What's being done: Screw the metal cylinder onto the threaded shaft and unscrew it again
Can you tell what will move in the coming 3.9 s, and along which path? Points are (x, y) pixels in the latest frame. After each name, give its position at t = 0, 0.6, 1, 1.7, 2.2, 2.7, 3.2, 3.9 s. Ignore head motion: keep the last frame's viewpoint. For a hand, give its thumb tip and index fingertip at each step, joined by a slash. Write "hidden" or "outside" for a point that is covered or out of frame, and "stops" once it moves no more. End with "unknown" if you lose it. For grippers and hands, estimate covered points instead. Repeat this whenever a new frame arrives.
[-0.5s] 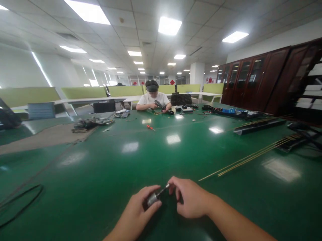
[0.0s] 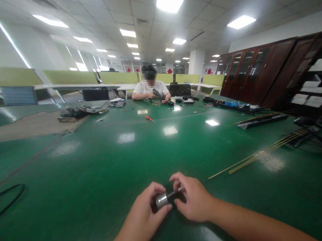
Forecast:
right hand: (179, 205)/(171, 184) (180, 206)/(175, 196) (178, 206)/(174, 200) (177, 207)/(175, 202) (178, 206)/(176, 201) (177, 206)/(177, 201) (178, 205)/(178, 200) (180, 202)/(180, 199)

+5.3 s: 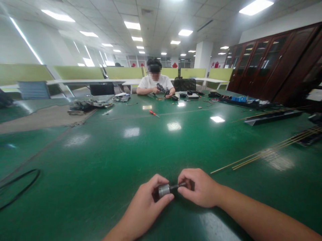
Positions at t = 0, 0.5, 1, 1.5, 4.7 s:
right hand: (181, 191)/(182, 188) (182, 190)/(183, 188) (183, 188)/(184, 187) (183, 188)/(185, 187) outside/(169, 231)

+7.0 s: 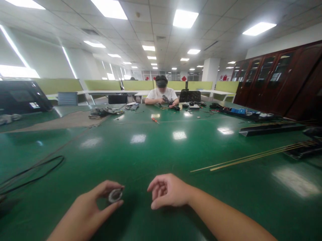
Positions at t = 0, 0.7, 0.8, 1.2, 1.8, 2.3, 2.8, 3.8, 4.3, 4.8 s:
right hand: (151, 215)/(149, 194) (162, 193)/(158, 178) (162, 193)/(158, 181) (162, 194)/(157, 185) (160, 194)/(156, 188) (159, 192)/(157, 189) (159, 191)/(157, 189) (159, 190)/(158, 189) stops

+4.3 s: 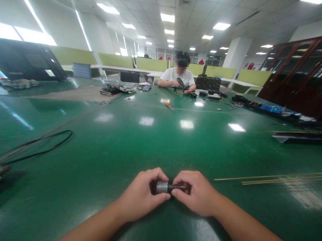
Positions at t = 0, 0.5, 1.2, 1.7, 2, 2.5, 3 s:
metal cylinder with threaded shaft: (168, 187) (168, 186) (167, 184) (166, 182) (165, 181) (164, 180) (163, 179)
left hand: (167, 195)/(166, 188) (167, 195)/(166, 187) (167, 192)/(165, 184) (167, 189)/(164, 182) (166, 188)/(163, 180) stops
right hand: (175, 194)/(174, 192) (175, 192)/(175, 191) (175, 189)/(177, 191) (176, 186)/(177, 188) (177, 183)/(179, 186) (178, 182)/(181, 186) (179, 180)/(182, 185)

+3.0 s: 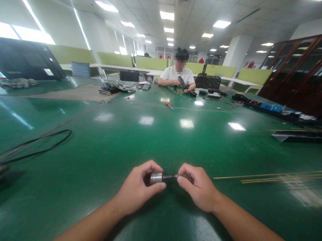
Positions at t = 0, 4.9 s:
right hand: (178, 179)/(181, 184) (170, 240)/(162, 216)

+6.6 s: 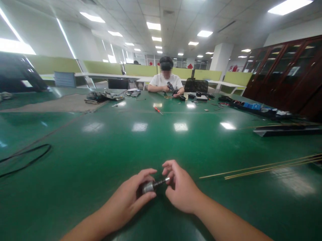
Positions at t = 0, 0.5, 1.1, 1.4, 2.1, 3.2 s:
right hand: (171, 190)/(164, 169) (164, 194)/(157, 183) (161, 194)/(157, 190) (160, 194)/(158, 192) (161, 193)/(160, 193) (162, 192)/(162, 192)

